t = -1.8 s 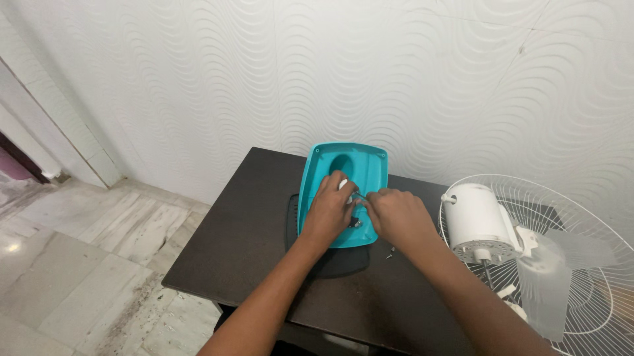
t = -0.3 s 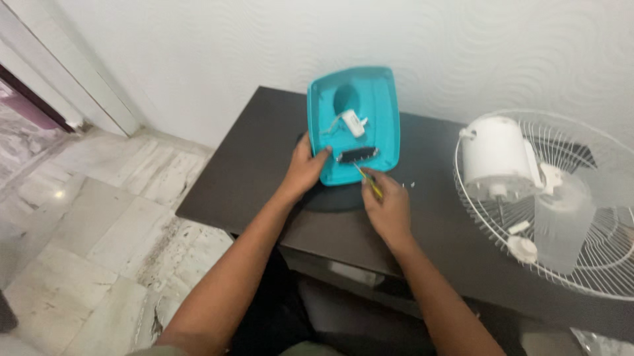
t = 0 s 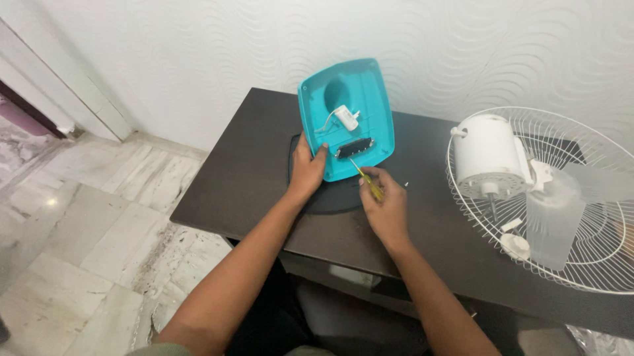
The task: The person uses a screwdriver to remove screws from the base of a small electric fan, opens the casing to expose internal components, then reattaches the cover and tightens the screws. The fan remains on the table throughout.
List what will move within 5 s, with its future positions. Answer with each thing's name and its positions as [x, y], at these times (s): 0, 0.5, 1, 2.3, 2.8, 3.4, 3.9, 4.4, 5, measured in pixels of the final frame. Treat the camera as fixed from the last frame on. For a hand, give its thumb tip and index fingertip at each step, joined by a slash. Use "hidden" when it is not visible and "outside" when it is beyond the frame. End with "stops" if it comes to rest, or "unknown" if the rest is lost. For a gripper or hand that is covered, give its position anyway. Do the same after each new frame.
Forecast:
teal plastic fan base: [347, 120] [348, 123] [349, 126] [350, 130] [348, 129] [345, 128] [343, 132] [342, 129] [295, 110]
yellow screwdriver: [369, 182] [361, 178] [359, 179] [348, 170] hidden hidden [338, 167] [350, 175] [426, 195]
left hand: [325, 144]/[316, 124] [327, 149]/[316, 128] [328, 150]/[320, 131] [331, 154]/[318, 130] [330, 156]/[318, 132] [329, 155]/[319, 135] [317, 152]/[319, 141] [311, 148]/[312, 133] [276, 142]/[282, 134]
right hand: [362, 182]/[363, 171] [355, 183]/[354, 168] [353, 183]/[352, 168] [352, 181]/[352, 168] [357, 185]/[347, 166] [345, 172]/[352, 172] [346, 184]/[344, 171] [351, 179]/[351, 171] [412, 213]/[423, 204]

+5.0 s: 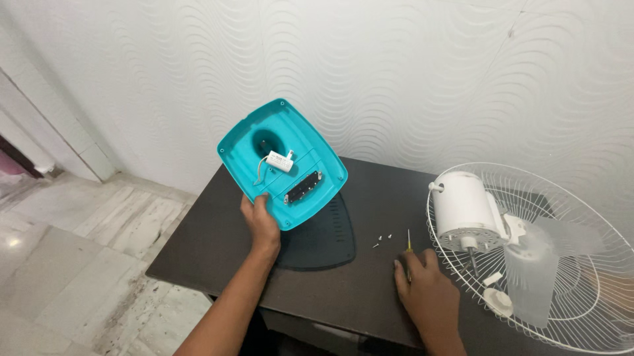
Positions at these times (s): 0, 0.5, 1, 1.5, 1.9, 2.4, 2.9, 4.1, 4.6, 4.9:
teal plastic fan base: [282, 163] [254, 177] [247, 173] [318, 205] [311, 222] [318, 208] [318, 206] [323, 201] [324, 201] [332, 194]
black vented base cover: [314, 231] [313, 228] [333, 263] [379, 191] [332, 180] [330, 182] [322, 193] [327, 198] [327, 200] [334, 215]
yellow screwdriver: [409, 251] [407, 269] stops
left hand: [262, 194]/[268, 186] [222, 191]/[232, 188] [214, 192]/[229, 190] [280, 203]/[294, 206] [284, 205]/[292, 197] [299, 211]/[291, 193] [294, 212]/[288, 194] [296, 212]/[292, 198] [293, 212]/[292, 196] [298, 228]/[294, 201]
right hand: [396, 266]/[407, 257] [313, 310]/[324, 257] [357, 299]/[359, 292] [433, 189]/[448, 176] [365, 226]/[372, 213] [354, 231]/[374, 216] [366, 225]/[366, 216] [366, 231]/[371, 223] [365, 236]/[374, 220] [360, 237]/[368, 217]

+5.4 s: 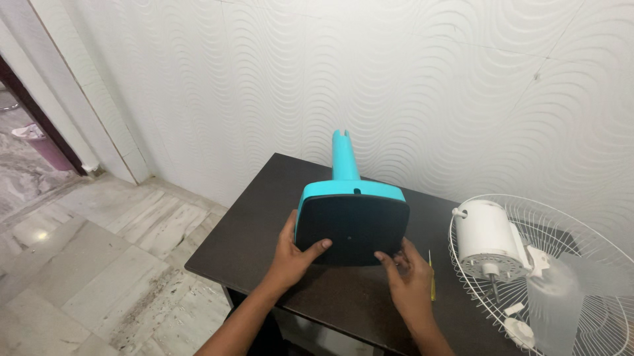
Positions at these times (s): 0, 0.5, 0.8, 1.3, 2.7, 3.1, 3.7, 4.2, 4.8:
black vented base cover: [351, 232] [348, 228] [348, 218] [352, 196] [357, 214] [361, 221] [360, 225] [358, 216] [360, 213]
left hand: [331, 242]/[318, 216] [334, 238]/[320, 218] [332, 223]/[319, 201] [318, 189]/[324, 189] [340, 217]/[335, 204] [346, 232]/[338, 200] [351, 241]/[335, 202] [319, 204]/[334, 200] [319, 200]/[329, 195]
right hand: [380, 254]/[392, 234] [367, 252]/[398, 218] [382, 235]/[395, 212] [392, 224]/[399, 198] [380, 255]/[404, 219] [387, 252]/[409, 222] [389, 251]/[407, 224] [389, 253]/[406, 223] [393, 249]/[408, 221]

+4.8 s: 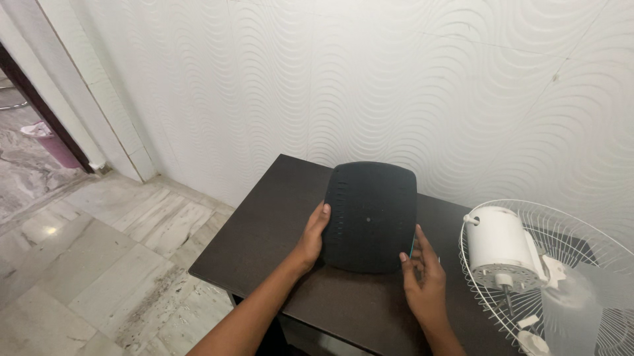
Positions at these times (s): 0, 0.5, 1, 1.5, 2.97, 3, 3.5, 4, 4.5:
teal plastic fan base: [371, 219] [370, 219] [370, 213] [371, 214] [373, 212] [374, 212] [373, 205] [373, 207] [382, 209]
black vented base cover: [369, 219] [369, 217] [368, 214] [369, 214] [371, 216] [372, 217] [370, 223] [373, 234] [380, 236]
left hand: [326, 205]/[336, 198] [334, 200]/[343, 205] [330, 204]/[329, 192] [320, 201]/[333, 189] [347, 218]/[339, 197] [348, 220]/[341, 198] [346, 230]/[336, 200] [361, 244]/[340, 206] [364, 246]/[349, 209]
right hand: [402, 256]/[418, 227] [397, 262]/[418, 229] [385, 272]/[419, 226] [388, 267]/[419, 224] [388, 269]/[422, 227] [389, 269]/[424, 227] [406, 240]/[427, 207] [410, 246]/[423, 214] [410, 241]/[433, 203]

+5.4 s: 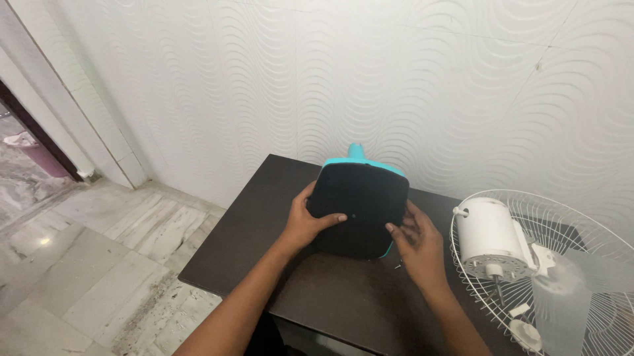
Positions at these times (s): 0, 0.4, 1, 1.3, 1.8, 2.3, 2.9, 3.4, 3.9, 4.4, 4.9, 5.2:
teal plastic fan base: [359, 203] [352, 200] [357, 199] [357, 202] [359, 200] [357, 201] [358, 204] [365, 202] [371, 175] [356, 181] [343, 187] [349, 192]
black vented base cover: [357, 212] [350, 199] [354, 199] [355, 201] [357, 200] [355, 201] [357, 206] [359, 231] [364, 196] [360, 185] [346, 188] [347, 193]
left hand: [347, 218]/[338, 186] [340, 201]/[330, 184] [312, 191]/[328, 191] [314, 192]/[328, 193] [332, 204]/[331, 191] [338, 207]/[331, 191] [345, 218]/[337, 193] [333, 232]/[339, 196] [333, 186]/[323, 143] [345, 207]/[321, 172] [321, 183]/[315, 164] [327, 187]/[311, 169]
right hand: [388, 225]/[405, 198] [366, 255]/[400, 204] [370, 254]/[403, 211] [368, 256]/[404, 212] [375, 254]/[405, 212] [375, 255]/[404, 210] [382, 252]/[409, 216] [390, 241]/[415, 195] [400, 206]/[413, 178] [390, 216]/[392, 209] [350, 247]/[405, 197] [351, 250]/[409, 202]

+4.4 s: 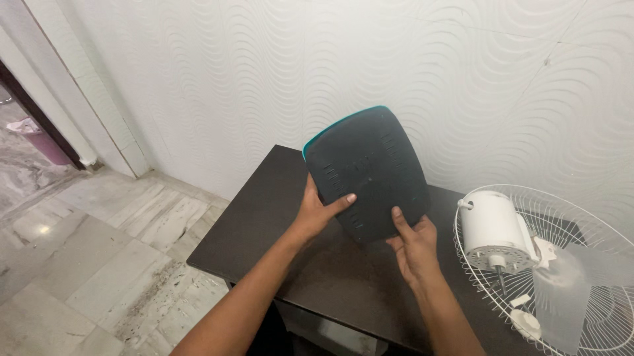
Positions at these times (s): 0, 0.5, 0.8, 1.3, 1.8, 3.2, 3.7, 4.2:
teal plastic fan base: [364, 172] [351, 178] [356, 183] [355, 187] [354, 191] [349, 175] [360, 180] [356, 196]
black vented base cover: [368, 176] [353, 179] [354, 184] [354, 195] [353, 203] [345, 178] [359, 195] [358, 213]
left hand: [352, 198]/[328, 162] [328, 174]/[322, 155] [334, 178]/[318, 160] [343, 195]/[331, 176] [339, 198]/[331, 179] [321, 180]/[317, 172] [321, 179]/[287, 134] [344, 202]/[337, 178]
right hand: [397, 207]/[399, 201] [356, 238]/[412, 190] [356, 241]/[416, 194] [381, 224]/[396, 200] [377, 227]/[392, 208] [389, 207]/[399, 175] [384, 165]/[384, 139] [376, 182]/[382, 153]

